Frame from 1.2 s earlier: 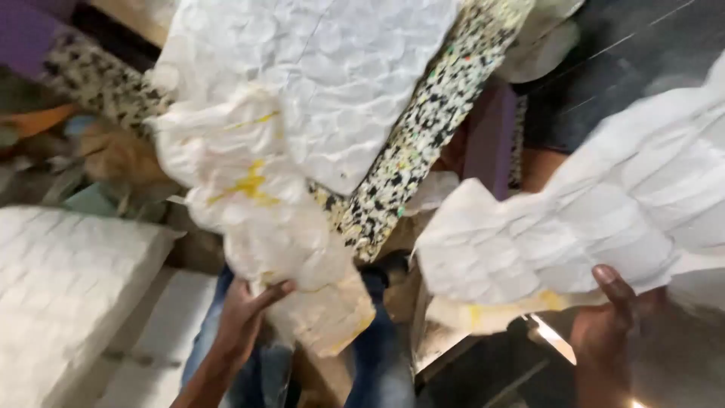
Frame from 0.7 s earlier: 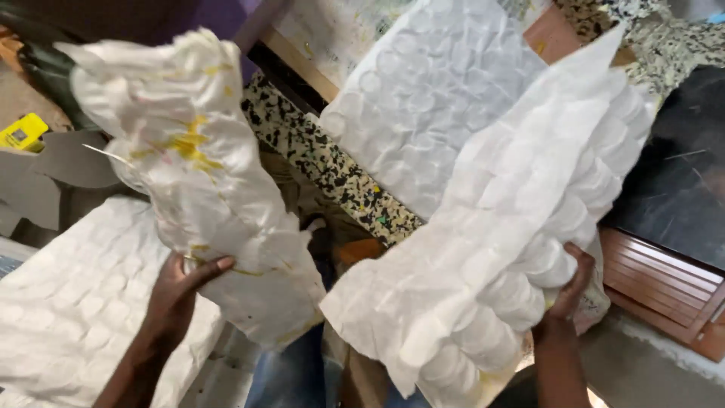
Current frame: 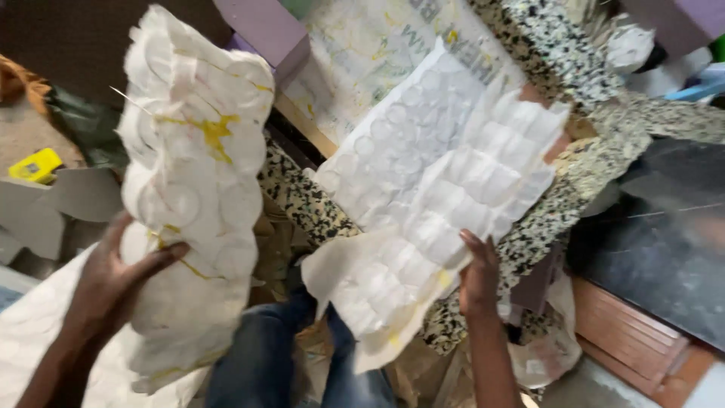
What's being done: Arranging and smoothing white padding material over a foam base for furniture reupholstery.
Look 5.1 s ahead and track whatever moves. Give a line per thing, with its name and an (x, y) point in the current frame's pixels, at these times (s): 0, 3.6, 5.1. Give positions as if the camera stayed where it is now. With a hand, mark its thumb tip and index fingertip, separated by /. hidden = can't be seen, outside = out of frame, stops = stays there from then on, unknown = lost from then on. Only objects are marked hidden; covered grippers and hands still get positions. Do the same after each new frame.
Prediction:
short white pocket-spring strip with yellow glue stain: (193, 198) (311, 87) (323, 92)
long white pocket-spring strip with fabric flap: (442, 221) (424, 171) (424, 171)
left hand: (182, 250)/(161, 214) (238, 90)/(282, 51) (322, 137)/(297, 96)
right hand: (463, 238)/(482, 226) (335, 84)/(385, 78) unknown

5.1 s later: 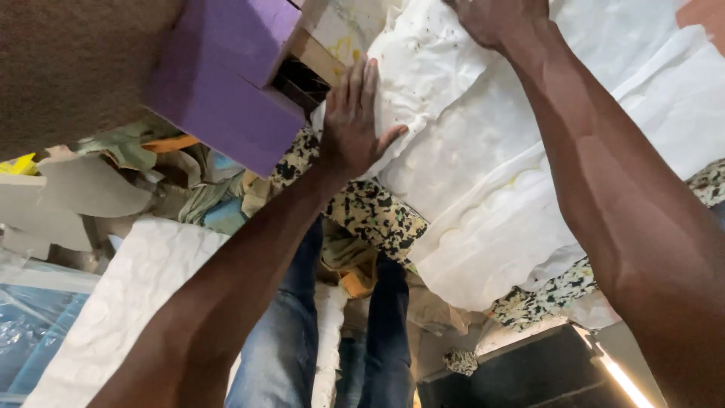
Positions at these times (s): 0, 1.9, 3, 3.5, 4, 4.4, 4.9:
short white pocket-spring strip with yellow glue stain: (425, 62) (423, 66) outside stops
long white pocket-spring strip with fabric flap: (544, 181) (544, 181) (544, 181) (377, 121) (376, 23) outside outside
left hand: (410, 121)/(371, 60) (411, 128)/(375, 79) (462, 179)/(455, 145) (435, 113)/(376, 42) unknown

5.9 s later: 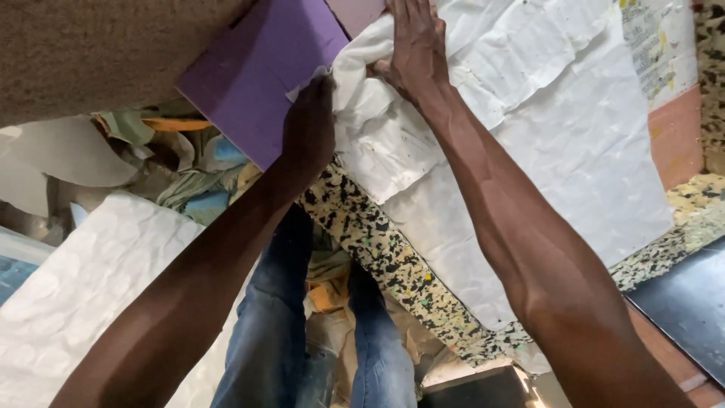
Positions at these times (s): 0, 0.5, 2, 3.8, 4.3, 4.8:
long white pocket-spring strip with fabric flap: (391, 45) (398, 46) (437, 44) hidden hidden (371, 35)
left hand: (332, 117)/(332, 79) (351, 120)/(338, 72) (436, 90)/(426, 22) unknown
right hand: (371, 66)/outside (391, 79)/(390, 14) outside (478, 200)/(520, 188) stops

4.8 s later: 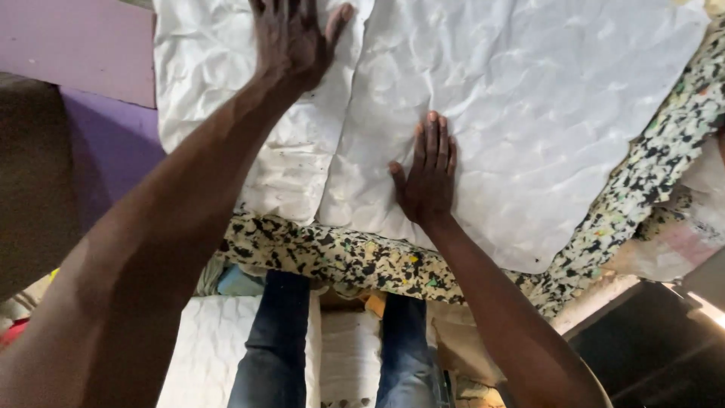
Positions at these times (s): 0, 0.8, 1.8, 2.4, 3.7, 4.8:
narrow row of white pocket springs with yellow glue: hidden hidden hidden hidden (627, 213) (583, 251)
right hand: (389, 167)/(420, 127) (441, 182)/(473, 144) (459, 246)/(515, 201) (448, 238)/(517, 193) (609, 224)/(587, 221) (573, 279)/(565, 263)

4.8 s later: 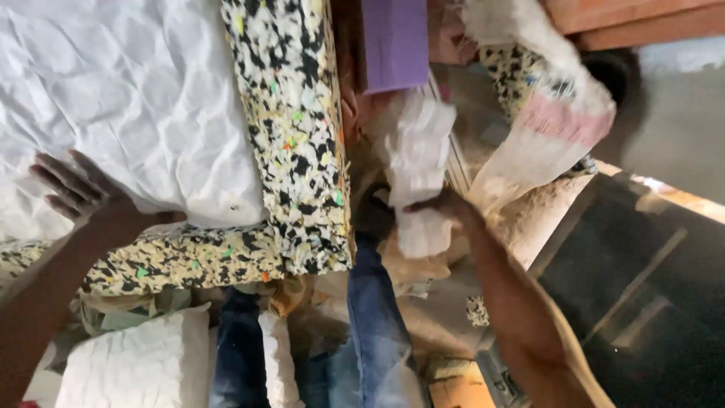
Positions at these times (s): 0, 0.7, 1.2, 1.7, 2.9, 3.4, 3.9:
narrow row of white pocket springs with yellow glue: (421, 170) (405, 228) (361, 136) outside outside outside outside
left hand: (184, 218)/(118, 162) (187, 219)/(63, 151) (138, 219)/(77, 156) outside unknown
right hand: (405, 211)/(419, 192) (394, 243)/(418, 224) (403, 243)/(376, 179) outside outside outside outside

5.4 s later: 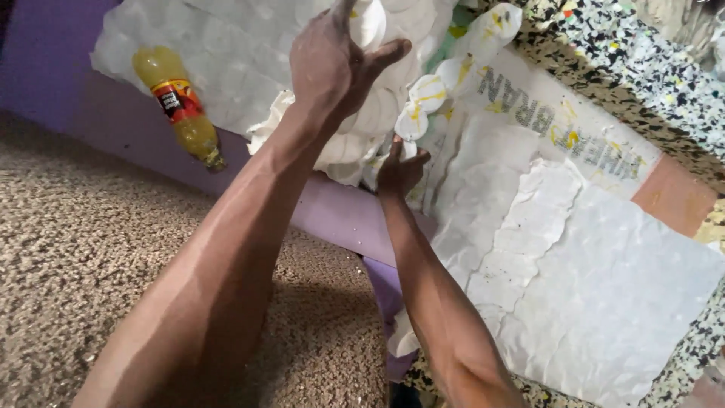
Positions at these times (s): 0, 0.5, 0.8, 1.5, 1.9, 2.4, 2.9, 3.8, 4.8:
row of white pocket springs with ragged glued edge: (379, 28) (381, 18) (376, 15) (375, 18) (378, 15) (379, 13) (470, 73) (462, 121) (467, 115)
left hand: (410, 40)/(360, 9) (409, 37)/outside (408, 39)/outside (404, 29)/outside (406, 33)/outside (405, 32)/outside (445, 78)/outside (417, 104)/(392, 57) (413, 109)/(395, 77)
right hand: (398, 140)/(415, 148) (484, 86)/(501, 90) (443, 53)/(482, 30) (401, 123)/(417, 110) (460, 93)/(449, 84) (469, 39)/(475, 36) (474, 96)/(534, 50) (426, 183)/(468, 167) (530, 26)/(566, 75)

